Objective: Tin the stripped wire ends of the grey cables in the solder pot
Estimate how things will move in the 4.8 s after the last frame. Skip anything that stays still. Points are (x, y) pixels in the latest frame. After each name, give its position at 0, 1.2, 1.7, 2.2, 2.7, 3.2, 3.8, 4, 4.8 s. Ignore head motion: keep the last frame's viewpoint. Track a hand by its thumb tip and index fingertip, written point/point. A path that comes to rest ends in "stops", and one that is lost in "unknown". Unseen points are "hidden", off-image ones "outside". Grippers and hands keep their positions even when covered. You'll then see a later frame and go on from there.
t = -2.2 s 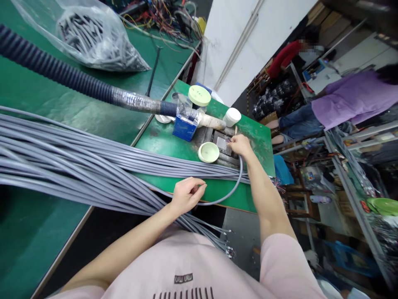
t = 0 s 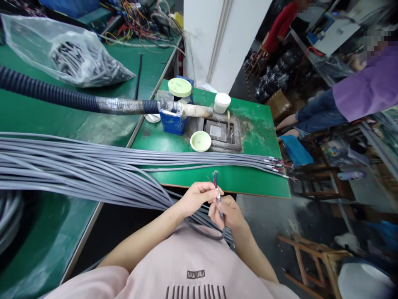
grey cable with stripped ends: (208, 235) (219, 223) (218, 228) (222, 216) (215, 216) (210, 203) (214, 201) (214, 201) (218, 191)
left hand: (219, 191)/(220, 194) (212, 176)/(211, 177) (222, 192)/(222, 194) (221, 191)/(220, 192) (208, 177)/(209, 178) (200, 172)/(201, 172) stops
right hand: (216, 202)/(210, 215) (211, 189)/(209, 199) (224, 188)/(220, 196) (225, 193)/(222, 191) (211, 177)/(213, 179) (207, 140)/(212, 146) (203, 141)/(205, 144) (203, 140)/(205, 144) (223, 128)/(224, 131)

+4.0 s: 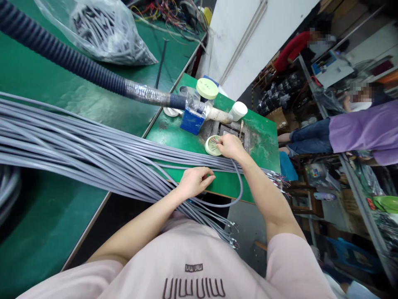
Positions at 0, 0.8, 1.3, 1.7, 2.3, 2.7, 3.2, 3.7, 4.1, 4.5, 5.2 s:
grey cable with stripped ends: (221, 206) (220, 195) (220, 195) (220, 195) (221, 195) (235, 217) (231, 242) (232, 235) (226, 242) (226, 245) (225, 241)
left hand: (214, 177)/(213, 178) (214, 175)/(213, 176) (214, 175)/(214, 176) (214, 175)/(213, 177) (213, 174)/(213, 177) (217, 174)/(216, 174) (241, 192)/(239, 190) (237, 193)/(236, 186) (240, 202)/(238, 203) (242, 215)/(237, 215) (239, 212)/(231, 210)
right hand: (219, 145)/(219, 148) (236, 136)/(235, 139) (235, 137)/(234, 138) (235, 137)/(235, 138) (236, 137)/(236, 140) (246, 157)/(246, 164) (244, 189)/(241, 196) (242, 199)/(240, 189) (243, 200)/(240, 196) (239, 190)/(236, 195) (253, 187)/(246, 192)

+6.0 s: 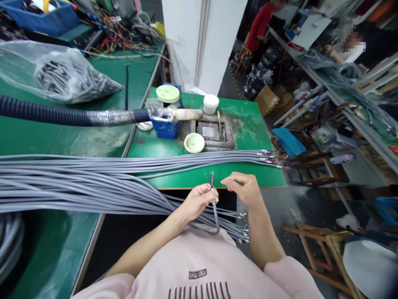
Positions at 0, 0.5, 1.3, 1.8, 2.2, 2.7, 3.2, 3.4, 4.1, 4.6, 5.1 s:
grey cable with stripped ends: (213, 231) (212, 229) (216, 222) (210, 233) (214, 238) (219, 200) (210, 205) (209, 207) (214, 192) (206, 180) (207, 180)
left hand: (215, 193)/(214, 196) (213, 197)/(212, 204) (216, 196)/(213, 196) (206, 187)/(208, 189) (201, 181)/(206, 179) (210, 187)/(215, 181) (207, 184)/(213, 179) stops
right hand: (223, 180)/(221, 185) (209, 183)/(207, 184) (214, 180)/(214, 183) (221, 182)/(217, 180) (217, 187)/(210, 181) (222, 128)/(216, 127) (196, 137)/(195, 137) (194, 139)/(193, 139) (214, 121)/(212, 121) stops

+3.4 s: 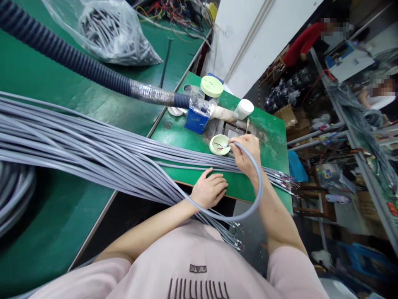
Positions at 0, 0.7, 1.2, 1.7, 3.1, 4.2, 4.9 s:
grey cable with stripped ends: (229, 218) (235, 204) (221, 185) (221, 186) (243, 221) (237, 215) (236, 216)
left hand: (225, 191)/(231, 188) (225, 191)/(230, 187) (225, 190)/(229, 186) (225, 191)/(229, 186) (239, 199)/(237, 207) (233, 191)/(232, 201) (234, 194)/(231, 198)
right hand: (231, 144)/(227, 142) (258, 132)/(253, 131) (251, 128)/(248, 128) (251, 129)/(248, 129) (236, 218)/(233, 219) (233, 216)/(231, 219) (233, 217)/(230, 217)

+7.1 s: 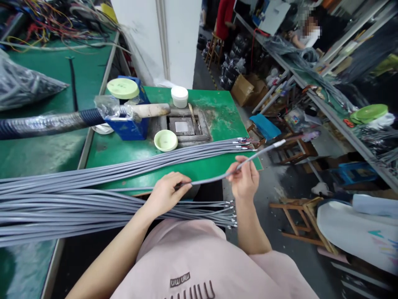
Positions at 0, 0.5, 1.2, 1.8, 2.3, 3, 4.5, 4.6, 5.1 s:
grey cable with stripped ends: (208, 180) (194, 226) (196, 198) (194, 230) (192, 213) (182, 201) (195, 184) stops
left hand: (191, 185)/(192, 183) (189, 177)/(186, 184) (181, 174)/(182, 178) (178, 183)/(180, 185) (199, 182)/(196, 185) (166, 171)/(166, 176) (169, 172)/(169, 176) stops
right hand: (239, 161)/(229, 159) (199, 207)/(194, 210) (198, 201)/(190, 202) (196, 205)/(188, 210) (198, 188)/(197, 176) (186, 157)/(192, 165) (184, 126)/(188, 130) stops

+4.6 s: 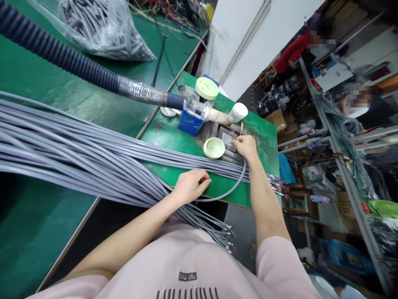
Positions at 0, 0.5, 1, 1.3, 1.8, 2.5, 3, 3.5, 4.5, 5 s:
grey cable with stripped ends: (218, 198) (217, 198) (217, 197) (218, 197) (230, 222) (229, 205) (229, 228) (230, 230) (230, 235) (226, 237)
left hand: (209, 180)/(207, 183) (209, 179)/(207, 183) (209, 180)/(207, 182) (209, 180)/(207, 183) (223, 186)/(220, 183) (230, 192)/(232, 196) (237, 203)/(235, 206) (236, 210)/(232, 214) (236, 212)/(232, 213) (234, 213)/(231, 211)
right hand: (234, 141)/(234, 146) (234, 141)/(235, 145) (234, 141)/(234, 145) (234, 141)/(235, 146) (237, 178)/(234, 183) (228, 204)/(221, 210) (237, 202)/(236, 197) (250, 188)/(243, 197) (241, 199)/(237, 195) (249, 188)/(250, 194)

